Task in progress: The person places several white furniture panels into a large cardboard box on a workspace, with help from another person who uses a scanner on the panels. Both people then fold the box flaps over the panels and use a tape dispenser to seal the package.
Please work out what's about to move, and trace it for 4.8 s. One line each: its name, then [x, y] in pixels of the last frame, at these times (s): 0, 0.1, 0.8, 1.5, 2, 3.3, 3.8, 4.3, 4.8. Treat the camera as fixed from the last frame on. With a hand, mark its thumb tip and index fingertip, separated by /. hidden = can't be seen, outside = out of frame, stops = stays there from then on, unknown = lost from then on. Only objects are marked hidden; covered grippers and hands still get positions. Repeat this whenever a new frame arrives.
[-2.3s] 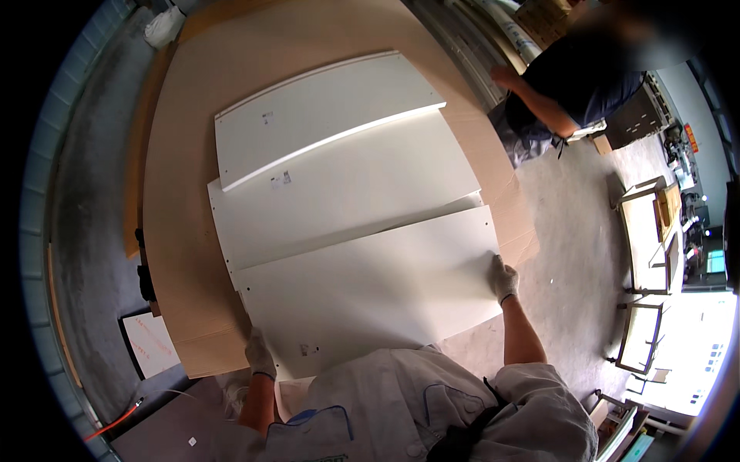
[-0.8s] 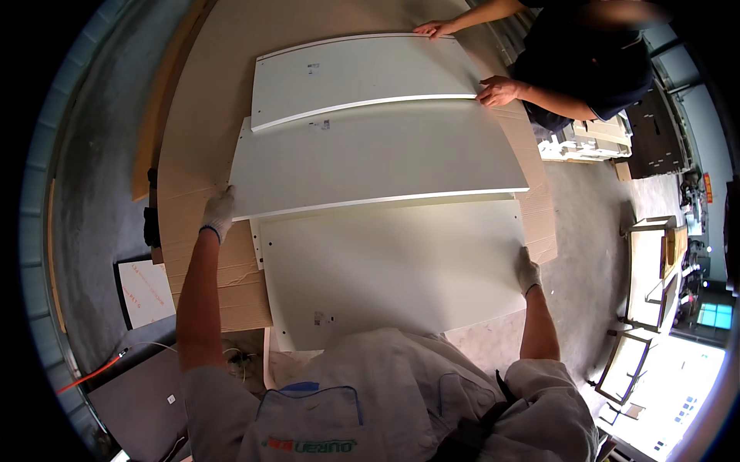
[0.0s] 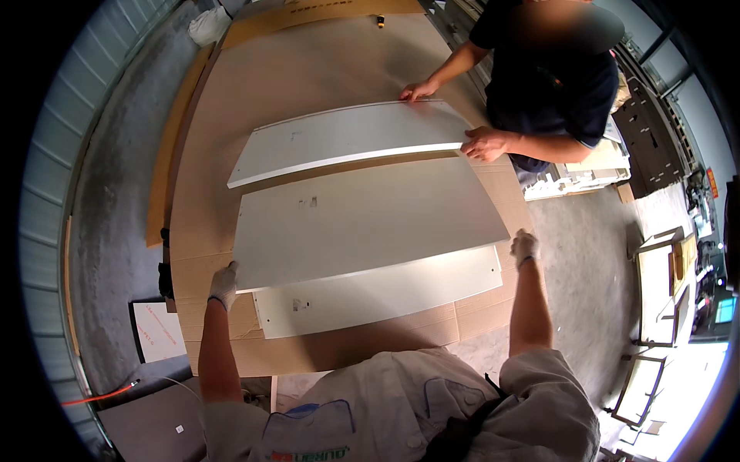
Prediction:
white panel with edge holes: [368, 219] [373, 219] [359, 332] [356, 316] [369, 262] [371, 254] [366, 249] [371, 238] [371, 238]
large cardboard packaging sheet: [324, 87] [324, 87] [324, 87] [324, 87] [324, 87] [324, 87] [324, 87] [324, 87] [329, 152]
left hand: [252, 260]/[249, 253] [246, 277]/[241, 268] [222, 367]/[231, 360] [220, 348]/[231, 346] [235, 297]/[241, 309] [266, 321]/[258, 314] [269, 318]/[271, 318] [258, 332]/[258, 332] [221, 359]/[227, 347]
right hand: [533, 229]/[530, 237] [527, 214]/[522, 227] [502, 316]/[489, 328] [501, 310]/[491, 326] [493, 245]/[495, 265] [488, 216]/[494, 229] [510, 241]/[502, 253] [467, 258]/[486, 245] [438, 314]/[464, 312]

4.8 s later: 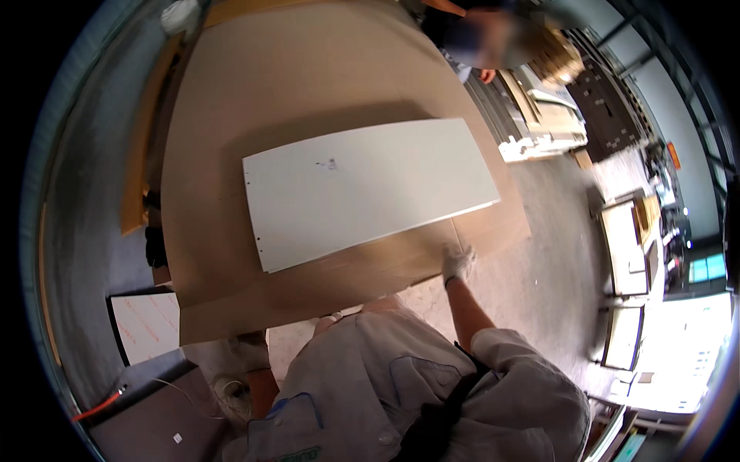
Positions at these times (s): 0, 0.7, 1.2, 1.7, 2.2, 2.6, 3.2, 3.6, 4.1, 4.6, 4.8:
white panel with edge holes: [370, 187] [370, 187] [370, 187] [374, 182] [365, 160] [354, 143] stops
large cardboard packaging sheet: [335, 104] [361, 104] [365, 107] [339, 111] [327, 95] [334, 95] [328, 97] [332, 93] [324, 88] [311, 94] [313, 88]
left hand: [225, 327]/[229, 314] [274, 247]/[290, 248] [336, 288]/[342, 286] [346, 290]/[351, 287] [353, 296]/[351, 292] [340, 255]/[350, 257] [310, 160]/[310, 164] [336, 167]/[329, 165] [351, 176]/[341, 165] stops
right hand: [444, 244]/[466, 243] [472, 188]/[475, 197] [474, 251]/[476, 263] [384, 213]/[376, 224] [378, 188]/[374, 204] [423, 253]/[424, 234] [395, 155]/[396, 149] [391, 147]/[393, 133] [343, 95]/[337, 85] [333, 86]/[323, 76] [360, 84]/[359, 80]

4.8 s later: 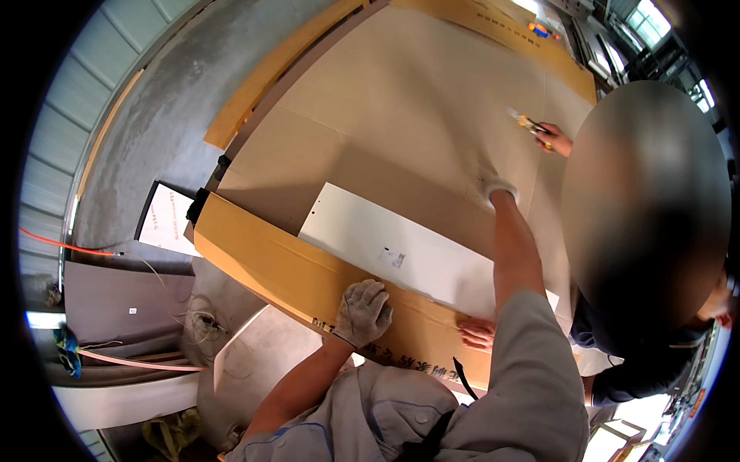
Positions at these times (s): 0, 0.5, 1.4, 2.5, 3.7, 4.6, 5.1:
large cardboard packaging sheet: [416, 185] [414, 191] [380, 183] [385, 181] [380, 176] [416, 197] [419, 199]
left hand: [387, 309]/[386, 296] [387, 304]/[385, 291] [344, 306]/[342, 277] unknown
right hand: [484, 186]/[487, 178] [395, 311]/[413, 286] [404, 321]/[420, 287] [402, 321]/[419, 290] stops

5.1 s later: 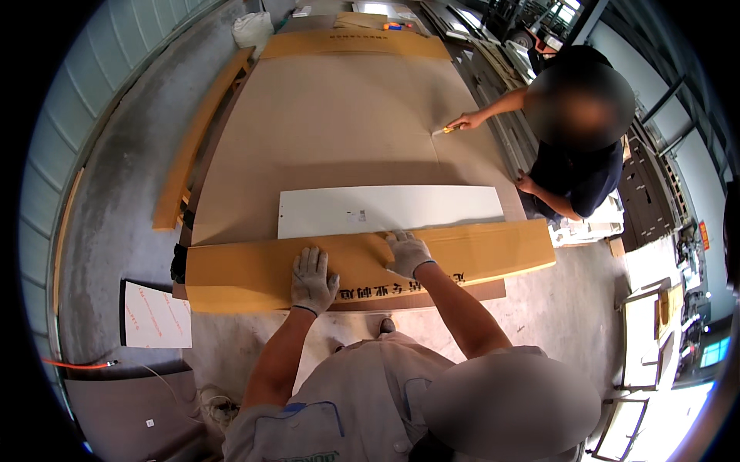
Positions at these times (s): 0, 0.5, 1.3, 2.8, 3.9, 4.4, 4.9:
large cardboard packaging sheet: [358, 165] [364, 166] [360, 163] [360, 243] [326, 170] [322, 171] [303, 175]
left hand: [335, 279]/[324, 255] [334, 278]/[323, 255] [334, 278]/[322, 255] [336, 277]/[321, 253] [275, 226]/[277, 221] [259, 206]/[265, 202] [217, 179]/[209, 175]
right hand: [389, 267]/[391, 240] [388, 267]/[390, 240] [389, 264]/[390, 240] [388, 260]/[395, 226] [394, 267]/[405, 263] stops

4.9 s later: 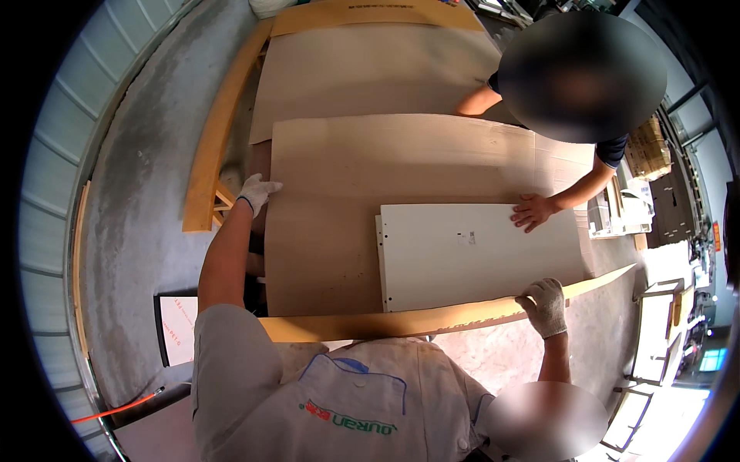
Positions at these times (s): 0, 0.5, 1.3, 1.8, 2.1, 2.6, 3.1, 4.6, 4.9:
large cardboard packaging sheet: [410, 194] [415, 195] [422, 250] [459, 264] [439, 272] [473, 266] [480, 262] [486, 260] [487, 252]
left hand: [278, 184]/[262, 176] [270, 193]/[275, 185] [260, 219]/[263, 215] [381, 253]/[390, 214] [362, 258]/[361, 221] [456, 287]/[448, 248] [473, 225]/[451, 208] [492, 312]/[484, 284] [492, 313]/[487, 286]
right hand: [519, 298]/[524, 296] [521, 298]/[525, 296] [524, 305]/[528, 303] [524, 308]/[531, 306] [518, 293]/[525, 291] [488, 266]/[492, 263] [487, 264]/[492, 249] [503, 211]/[507, 217] [503, 212]/[507, 216]

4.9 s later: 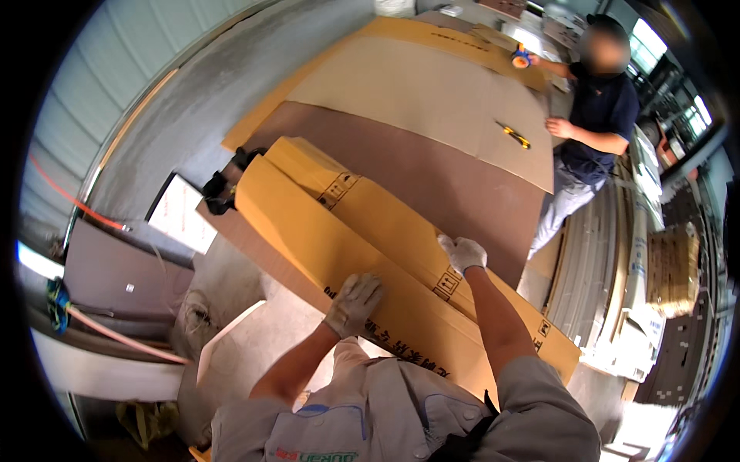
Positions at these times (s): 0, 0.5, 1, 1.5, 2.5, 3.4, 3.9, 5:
large cardboard packaging sheet: [399, 263] [394, 272] [404, 283] [405, 276] [381, 269] [402, 281] [400, 288] [408, 294]
left hand: [371, 324]/[373, 289] [390, 343]/[356, 318] [398, 328]/[382, 297] [392, 301]/[391, 256] [398, 253]/[398, 250] [401, 245]/[403, 243] [397, 245]/[399, 241] [436, 244]/[433, 234]
right hand: [439, 236]/[452, 250] [441, 235]/[453, 251] [434, 245]/[449, 244] [436, 262]/[452, 247] [452, 262]/[463, 244] [481, 311]/[495, 295] [379, 347]/[427, 328] [393, 345]/[421, 331]

